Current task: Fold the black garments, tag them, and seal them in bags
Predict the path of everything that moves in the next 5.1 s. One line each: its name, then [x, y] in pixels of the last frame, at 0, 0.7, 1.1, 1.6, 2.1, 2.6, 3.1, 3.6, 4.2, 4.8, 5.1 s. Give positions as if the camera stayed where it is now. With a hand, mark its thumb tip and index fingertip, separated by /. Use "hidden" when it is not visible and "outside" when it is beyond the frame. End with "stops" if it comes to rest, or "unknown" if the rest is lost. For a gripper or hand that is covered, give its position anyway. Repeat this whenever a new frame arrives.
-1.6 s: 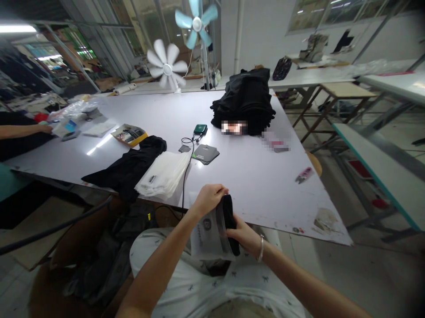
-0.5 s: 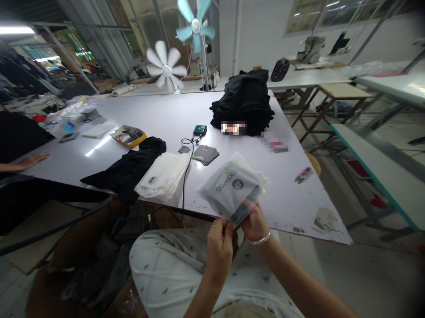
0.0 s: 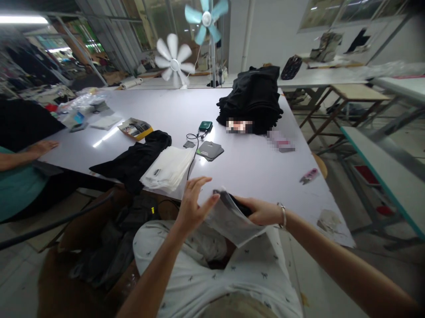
frosted plastic bag with logo: [234, 222] [223, 209] [228, 214] [228, 215] [227, 222] [227, 229] [225, 232] [227, 237] [225, 243] stops
folded black garment: [234, 208] [224, 198] [227, 203] [227, 207] [226, 215] [227, 226] [225, 226] [226, 232] [225, 239] stops
left hand: [216, 198]/[212, 182] [212, 182]/[221, 184] [214, 187]/[222, 188] [216, 190]/[222, 194] [220, 198]/[224, 201] [227, 208]/[228, 205] [223, 210]/[225, 212] [219, 212]/[222, 214] [218, 217]/[222, 220] [221, 223]/[222, 224] [221, 228]/[224, 225]
right hand: [243, 224]/[225, 201] [232, 211]/[226, 191] [234, 208]/[226, 197] [233, 201]/[231, 199] [230, 207]/[233, 207] [233, 208]/[237, 213] [233, 228]/[234, 225] [234, 221]/[233, 223] [230, 223]/[234, 228] [234, 243]/[234, 234] [233, 243]/[237, 240]

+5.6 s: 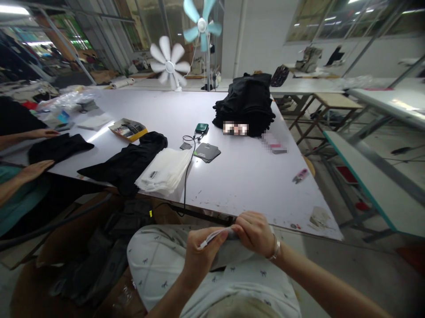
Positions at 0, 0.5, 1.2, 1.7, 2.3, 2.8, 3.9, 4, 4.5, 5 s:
frosted plastic bag with logo: [227, 246] [234, 248] [239, 248] [238, 243] [234, 250] [229, 240] [232, 244] [234, 245] [233, 253] [236, 261]
folded black garment: [227, 246] [234, 248] [239, 248] [238, 243] [234, 250] [229, 242] [232, 244] [234, 245] [233, 253] [236, 261]
left hand: [227, 233]/[231, 234] [227, 237]/[232, 237] [234, 236]/[224, 257] [228, 223]/[220, 241] [227, 224]/[225, 238] [216, 218]/[219, 229] [231, 227]/[224, 233] [231, 226]/[225, 233] [226, 226]/[227, 233] [233, 234]/[229, 240]
right hand: [234, 226]/[241, 234] [241, 226]/[251, 234] [249, 221]/[258, 233] [252, 219]/[261, 233] [224, 225]/[222, 224] [235, 222]/[234, 224] [236, 230]/[246, 229] [240, 228]/[250, 231] [241, 240]/[253, 234] [234, 234]/[236, 235]

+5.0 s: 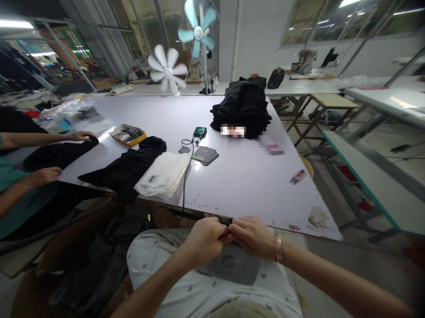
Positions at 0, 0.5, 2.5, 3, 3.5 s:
frosted plastic bag with logo: [232, 263] [230, 241] [252, 245] [229, 230] [213, 254]
folded black garment: [232, 263] [230, 241] [251, 241] [228, 230] [213, 254]
left hand: [230, 236]/[226, 242] [219, 221]/[221, 226] [236, 222]/[233, 201] [236, 247]/[229, 219] [215, 253]/[214, 237]
right hand: [230, 236]/[233, 237] [246, 230]/[238, 208] unknown

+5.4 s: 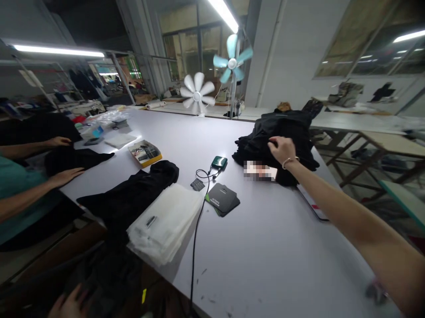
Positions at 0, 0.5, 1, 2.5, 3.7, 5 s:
black garment: [279, 133] [284, 133] [297, 154] [279, 309] [280, 274] [278, 274]
right hand: [271, 146]/[271, 142] [255, 146]/[260, 141] [296, 178]/[290, 174] outside [245, 278]/[240, 269] [218, 279]/[212, 260]

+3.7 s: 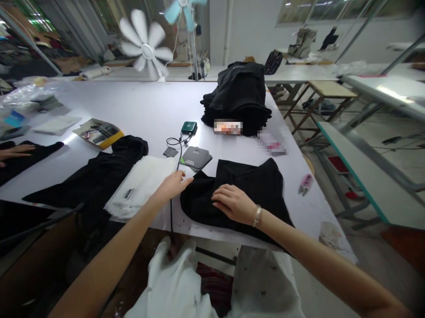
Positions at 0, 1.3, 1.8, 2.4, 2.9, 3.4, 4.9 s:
black garment: [242, 194] [242, 196] [244, 199] [237, 197] [235, 198] [239, 206] [238, 199]
left hand: [192, 180]/[187, 181] [184, 189]/[183, 180] [201, 169]/[197, 170] [195, 162]/[191, 163] [226, 191]/[228, 177] [240, 193]/[237, 174] [244, 215]/[251, 197]
right hand: [216, 204]/[213, 201] [198, 214]/[192, 204] [201, 228]/[195, 210] [199, 232]/[195, 223] [226, 211]/[221, 198] [244, 175]/[246, 165] [266, 213]/[262, 195]

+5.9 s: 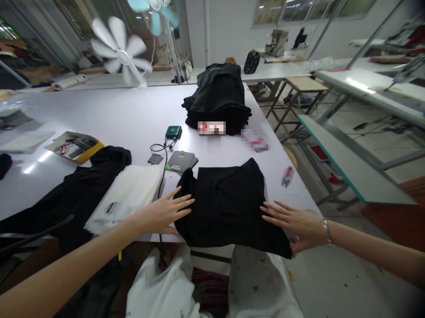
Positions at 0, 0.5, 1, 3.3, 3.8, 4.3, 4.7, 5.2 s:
black garment: [227, 207] [227, 217] [224, 192] [230, 197] [225, 197] [222, 196] [226, 198] [221, 199]
left hand: [180, 237]/[192, 215] [174, 229]/[176, 225] [183, 183]/[178, 192] [232, 211]/[228, 189] [212, 184]/[210, 181] [211, 183]/[211, 179] [223, 198]/[222, 184] [176, 195]/[176, 192]
right hand: [295, 256]/[265, 219] [282, 240]/[260, 231] [260, 184]/[259, 183] unknown

